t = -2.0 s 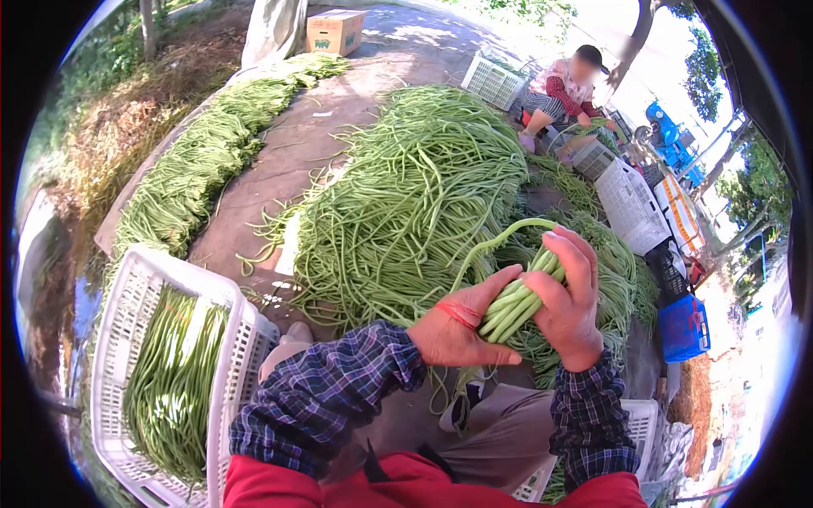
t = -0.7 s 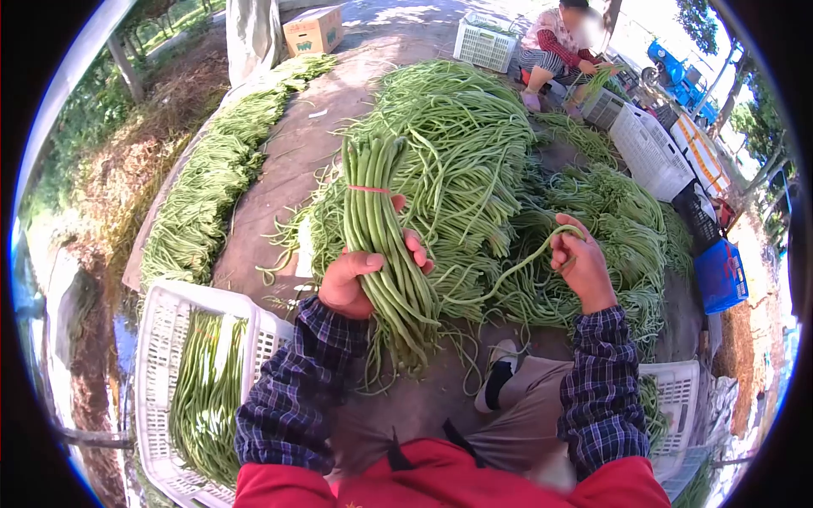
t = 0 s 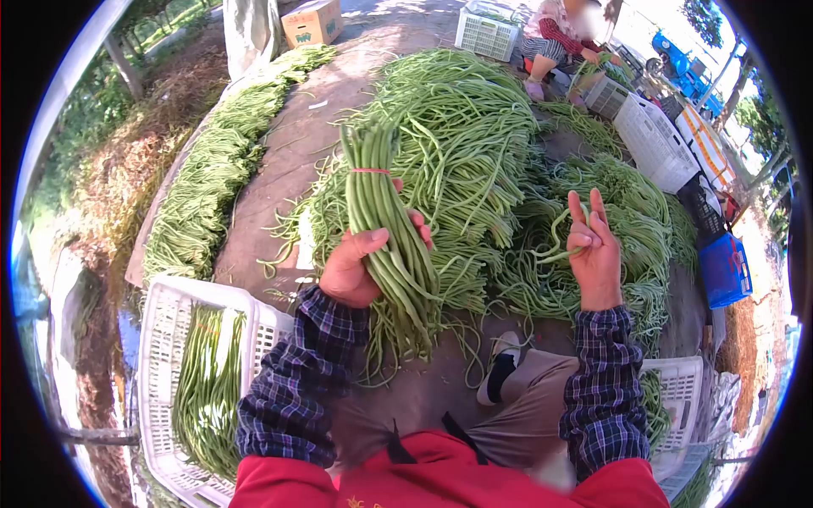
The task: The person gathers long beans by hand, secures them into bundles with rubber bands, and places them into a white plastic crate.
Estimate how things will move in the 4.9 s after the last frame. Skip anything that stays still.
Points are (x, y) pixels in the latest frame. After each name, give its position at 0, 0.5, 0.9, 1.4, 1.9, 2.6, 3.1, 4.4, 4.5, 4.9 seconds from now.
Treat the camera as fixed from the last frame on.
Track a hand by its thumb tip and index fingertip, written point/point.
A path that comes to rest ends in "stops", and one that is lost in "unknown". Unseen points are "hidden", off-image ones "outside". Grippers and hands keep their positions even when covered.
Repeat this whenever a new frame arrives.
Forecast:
bundle of long beans with red rubber band: (387, 235) (419, 225) (434, 228) (445, 244) (395, 223) (433, 232) (436, 237) (493, 257) (499, 253) (472, 257)
few loose long beans: hidden hidden hidden (478, 247) (525, 259) (492, 233) (472, 241) (554, 280) (563, 281) (547, 277)
left hand: (382, 232)/(401, 182) (401, 208)/(437, 207) (409, 198)/(445, 190) (466, 257)/(463, 212) (351, 182)/(386, 177) (454, 237)/(443, 189) (448, 227)/(442, 198) (505, 285)/(500, 221) (501, 292)/(500, 223) (497, 300)/(488, 219)
right hand: (593, 212)/(588, 192) (449, 251)/(451, 228) (449, 232)/(457, 223) (484, 228)/(484, 235) (517, 222)/(512, 238) (457, 248)/(473, 240) (459, 252)/(470, 249) (552, 271)/(543, 295) (563, 269)/(552, 293) (546, 276)/(524, 292)

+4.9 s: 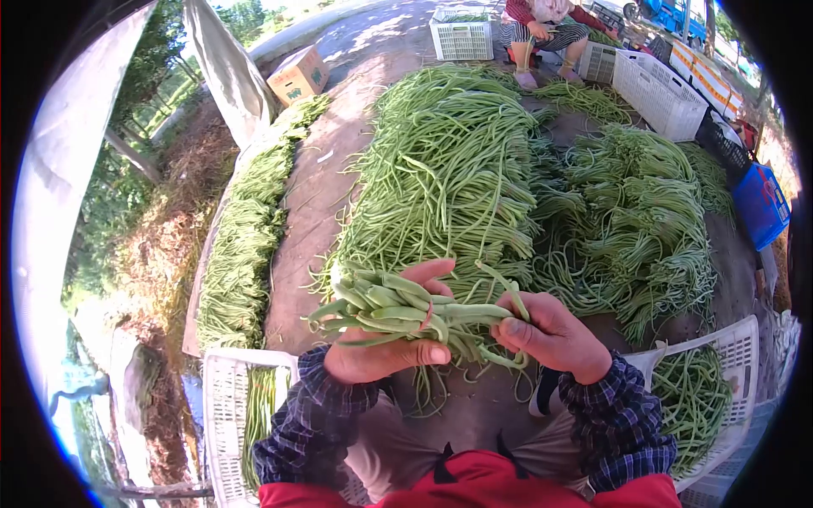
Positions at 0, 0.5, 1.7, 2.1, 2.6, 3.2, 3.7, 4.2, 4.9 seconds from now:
bundle of long beans with red rubber band: (426, 317) (393, 331) (407, 333) (407, 322) (397, 329) (355, 323) (361, 314) (415, 315) (399, 318)
few loose long beans: (514, 317) (444, 353) (507, 338) (746, 326) hidden hidden hidden hidden hidden
small bean scrap: hidden hidden hidden hidden hidden hidden (510, 322) (735, 337) hidden
left hand: (449, 357)/(445, 272) (375, 328)/(392, 305) (363, 277)/(397, 281) (358, 267)/(391, 270) (335, 276)/(377, 273) (299, 291)/(341, 286) (313, 284)/(361, 276) (353, 262)/(402, 259) (340, 284)/(392, 272)
right hand: (508, 320)/(496, 334) (432, 351)/(426, 353) (505, 343)/(505, 347) unknown

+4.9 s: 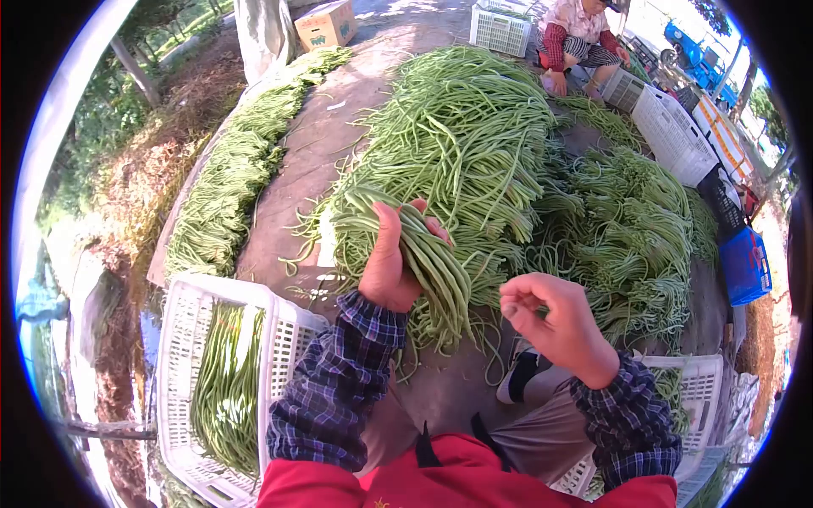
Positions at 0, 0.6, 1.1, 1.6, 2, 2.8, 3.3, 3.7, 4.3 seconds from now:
bundle of long beans with red rubber band: (426, 254) (427, 230) (438, 240) (420, 235) (449, 242) (397, 240) (450, 237) (472, 240) (485, 255)
handful of loose long beans: hidden (468, 241) (461, 261) (566, 273) (500, 254) (580, 279) (537, 249) (502, 245) (521, 259)
left hand: (373, 202)/(426, 205) (416, 200)/(436, 193) (409, 194)/(435, 198) (368, 178)/(423, 176) (405, 185)/(450, 190) (322, 182)/(376, 169) (408, 182)/(451, 189) (460, 205)/(472, 197) (494, 239)/(491, 217)
right hand: (510, 310)/(513, 289) (461, 261)/(466, 241) (470, 274)/(473, 264) (573, 237)/(558, 243) (475, 267)/(486, 260) (584, 240)/(569, 251) (510, 244)/(503, 228) (476, 256)/(482, 229) (505, 261)/(501, 259)

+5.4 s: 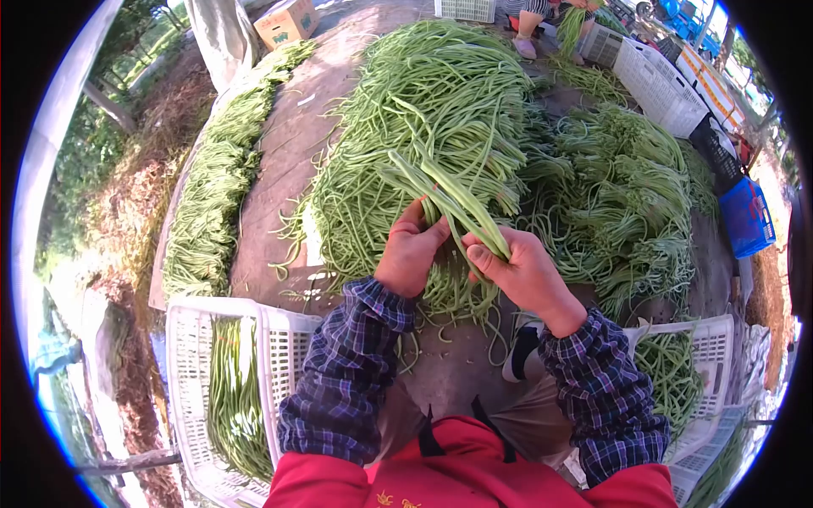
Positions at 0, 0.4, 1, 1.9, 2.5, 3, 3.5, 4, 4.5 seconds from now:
bundle of long beans with red rubber band: (442, 231) (466, 238) (450, 244) (432, 231) (434, 252) (442, 250) (447, 257) (446, 258) (403, 227)
handful of loose long beans: (489, 239) (505, 228) (483, 230) (549, 219) (475, 244) (478, 243) (474, 250) (476, 240) (554, 241)
left hand: (447, 219)/(443, 194) (460, 224)/(470, 193) (441, 216)/(450, 199) (395, 193)/(414, 184) (406, 200)/(434, 193) (420, 205)/(448, 198) (420, 207)/(442, 199) (431, 212)/(450, 217) (346, 195)/(377, 186)
right hand: (469, 254)/(469, 249) (480, 241)/(494, 224) (466, 244)/(476, 232) (522, 208)/(529, 208) (458, 264)/(469, 244) (465, 261)/(473, 245) (470, 262)/(472, 244) (460, 249)/(467, 242) (546, 214)/(531, 234)

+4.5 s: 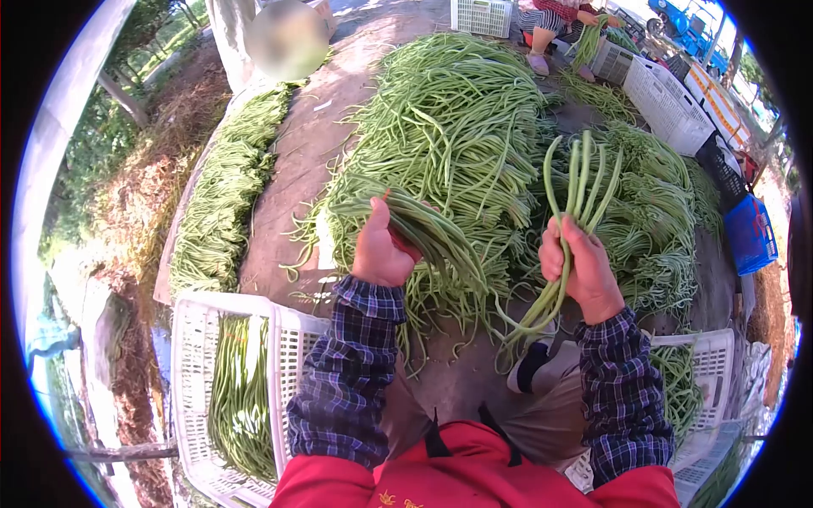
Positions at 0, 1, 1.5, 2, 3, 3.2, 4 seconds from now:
bundle of long beans with red rubber band: (426, 231) (440, 254) (441, 253) (441, 245) (443, 244) (438, 249) (407, 254)
handful of loose long beans: (568, 248) (483, 262) (492, 271) (483, 276) (488, 309) (504, 314) (666, 313)
left hand: (373, 197)/(403, 190) (404, 206)/(433, 203) (412, 207)/(443, 206) (406, 202)/(437, 208) (429, 203)/(439, 208) (426, 207)/(434, 213) (361, 199)/(369, 200)
right hand: (561, 223)/(547, 241) (469, 271)/(475, 253) (475, 281)/(459, 263) (477, 293)/(463, 282) (486, 325)/(478, 306) (502, 329)/(494, 310) (746, 272)/(740, 269)

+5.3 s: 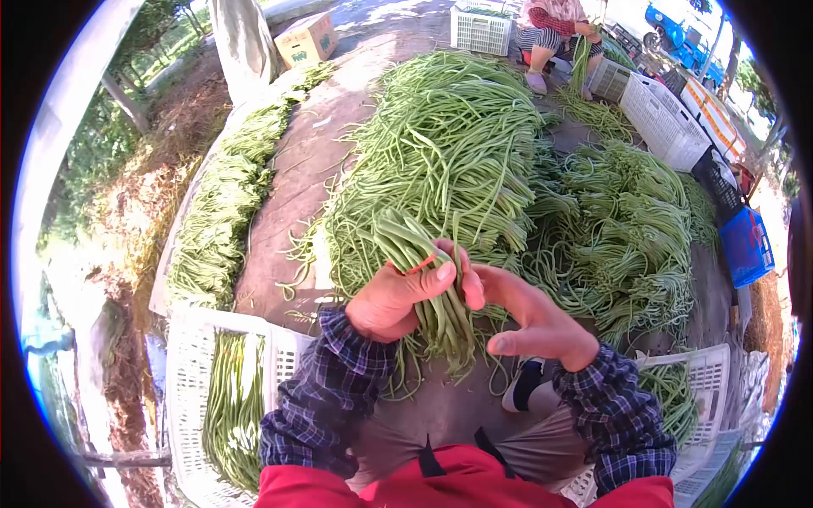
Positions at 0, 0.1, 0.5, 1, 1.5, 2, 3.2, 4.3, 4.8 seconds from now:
bundle of long beans with red rubber band: (432, 286) (423, 278) (417, 251) (430, 254) (446, 276) (443, 284) (466, 279) (463, 276) (494, 303)
thin long bean: hidden hidden hidden (471, 283) (549, 258) hidden hidden hidden hidden
single long bean: hidden hidden hidden hidden hidden hidden (508, 261) (538, 261) (528, 244)
left hand: (444, 262)/(461, 261) (434, 259)/(447, 262) (406, 256)/(432, 231) (459, 273)/(455, 255) (466, 282)/(462, 270) (465, 295)/(460, 285) (483, 287)/(488, 269) (477, 278)/(479, 269) (508, 328)/(514, 318)
right hand: (492, 343)/(477, 270) (436, 345)/(421, 291) (413, 308)/(410, 282) (477, 297)/(475, 262) (601, 221)/(591, 220) (619, 229)/(610, 230) (487, 271)/(490, 257) (509, 277)/(523, 274) (503, 296)/(514, 250)

